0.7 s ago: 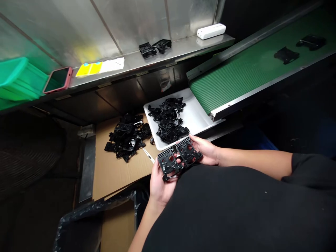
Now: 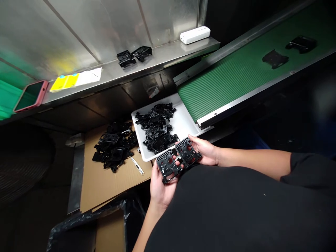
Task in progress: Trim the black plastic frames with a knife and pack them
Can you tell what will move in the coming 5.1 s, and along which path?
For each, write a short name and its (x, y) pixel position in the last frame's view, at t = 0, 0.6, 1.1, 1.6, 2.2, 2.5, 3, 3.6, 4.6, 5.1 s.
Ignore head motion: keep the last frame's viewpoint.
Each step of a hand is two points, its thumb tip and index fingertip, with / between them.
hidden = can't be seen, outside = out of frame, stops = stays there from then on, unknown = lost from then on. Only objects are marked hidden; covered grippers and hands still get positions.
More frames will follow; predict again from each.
black plastic frame: (169, 166) (176, 165) (181, 162) (187, 156) (189, 153) (191, 151) (193, 148) (196, 148) (204, 147) (208, 145)
black plastic frame: (188, 153) (195, 151) (201, 149) (207, 145) (210, 142) (210, 140) (212, 137) (214, 136) (222, 136) (227, 135)
left hand: (159, 160)/(169, 156) (168, 159)/(177, 154) (173, 157)/(183, 151) (179, 150)/(190, 146) (182, 147)/(192, 144) (182, 145)/(193, 141) (184, 143)/(197, 139) (188, 145)/(199, 139) (195, 144)/(204, 136) (200, 141)/(209, 134)
right hand: (187, 136)/(176, 142) (193, 135)/(182, 141) (199, 134)/(187, 140) (204, 130)/(195, 139) (207, 127)/(199, 135) (208, 125)/(198, 133) (209, 123)/(199, 130) (211, 122)/(201, 128) (217, 123)/(209, 128) (223, 121)/(212, 127)

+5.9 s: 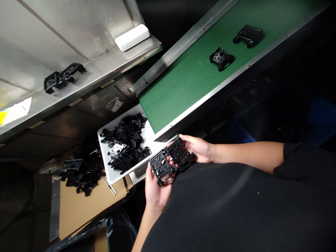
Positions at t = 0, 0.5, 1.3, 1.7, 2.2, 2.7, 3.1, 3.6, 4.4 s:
black plastic frame: (162, 167) (158, 171) (128, 192) (116, 199) (103, 209) (92, 220) (90, 224) (88, 229) (83, 234)
black plastic frame: (181, 154) (177, 158) (145, 176) (133, 184) (122, 193) (113, 204) (109, 214) (105, 219) (101, 225)
left hand: (153, 162)/(162, 156) (149, 168)/(158, 163) (118, 186)/(127, 179) (107, 193)/(115, 188) (95, 201)/(103, 197) (84, 211)/(93, 205) (83, 215)/(90, 213) (80, 220)/(89, 217) (77, 223)/(86, 221)
right hand: (179, 137)/(165, 149) (174, 142)/(160, 153) (143, 158)/(128, 170) (132, 165)/(117, 177) (123, 173)/(106, 187) (114, 184)/(97, 195) (111, 192)/(93, 203) (108, 197)/(88, 211) (104, 201)/(85, 213)

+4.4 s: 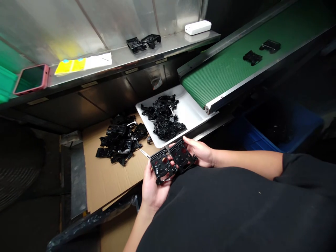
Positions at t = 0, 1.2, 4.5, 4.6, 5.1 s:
black plastic frame: (183, 155) (177, 160) (166, 119) (163, 116) (145, 132)
left hand: (153, 159)/(165, 155) (147, 165)/(159, 161) outside (0, 70)/outside (155, 153)/(121, 122)
right hand: (182, 138)/(168, 145) (175, 141)/(164, 151) (168, 112)/(158, 118) (166, 109)/(152, 113) (147, 122)/(133, 129)

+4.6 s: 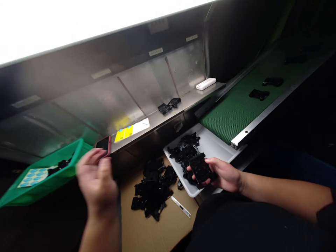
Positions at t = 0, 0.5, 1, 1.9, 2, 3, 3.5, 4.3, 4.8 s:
black plastic frame: (202, 169) (191, 187) (196, 194) (183, 216) (181, 223) hidden hidden hidden hidden
black plastic frame: (259, 94) (259, 94) (259, 94) (259, 94) (259, 94) (259, 94) (259, 94) (259, 94) (269, 86)
left hand: (106, 159)/(96, 151) (204, 214)/(170, 183) (208, 215)/(172, 184) (188, 221)/(173, 209) (185, 225)/(174, 216) unknown
right hand: (202, 161)/(191, 167) (189, 177)/(179, 186) (194, 186)/(187, 191) (201, 216)/(195, 215) (200, 216)/(196, 217) (141, 126)/(143, 122) (167, 132)/(162, 131) (292, 93)/(284, 99) (309, 77)/(304, 78)

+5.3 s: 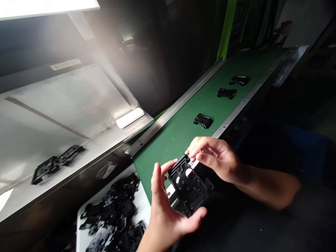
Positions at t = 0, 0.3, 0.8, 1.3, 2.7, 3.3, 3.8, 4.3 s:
black plastic frame: (189, 185) (187, 196) (106, 238) outside hidden outside stops
black plastic frame: (203, 120) (203, 120) (203, 120) (203, 120) (212, 151) (153, 227) outside outside
thin metal trimming blade: (187, 155) (185, 164) (180, 171) (146, 189) (275, 174) outside outside hidden
left hand: (201, 205)/(153, 166) (199, 219)/(147, 175) (112, 237)/(105, 226) outside (224, 173)/(189, 131) (178, 249)/(119, 201) outside outside
right hand: (197, 158)/(193, 160) (191, 162)/(189, 162) (185, 163)/(184, 162) (156, 177)/(159, 175) (273, 170)/(269, 171) outside outside unknown

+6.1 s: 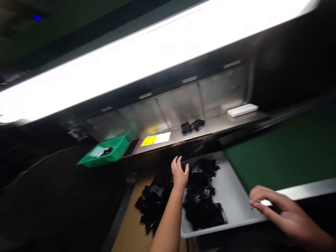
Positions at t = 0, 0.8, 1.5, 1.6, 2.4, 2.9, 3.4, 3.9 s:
black plastic frame: outside outside outside outside (310, 219) (232, 241) (192, 246) (157, 184)
thin metal trimming blade: (253, 208) outside outside outside (317, 184) (234, 204) (193, 215) (217, 217)
left hand: (185, 165)/(181, 158) outside outside outside outside/(261, 182) outside/(200, 205) outside/(166, 210) (162, 183)/(156, 176)
right hand: (253, 204)/(255, 207) outside outside outside (326, 181)/(315, 186) (239, 202)/(236, 203) (198, 217)/(197, 217) (220, 213)/(220, 216)

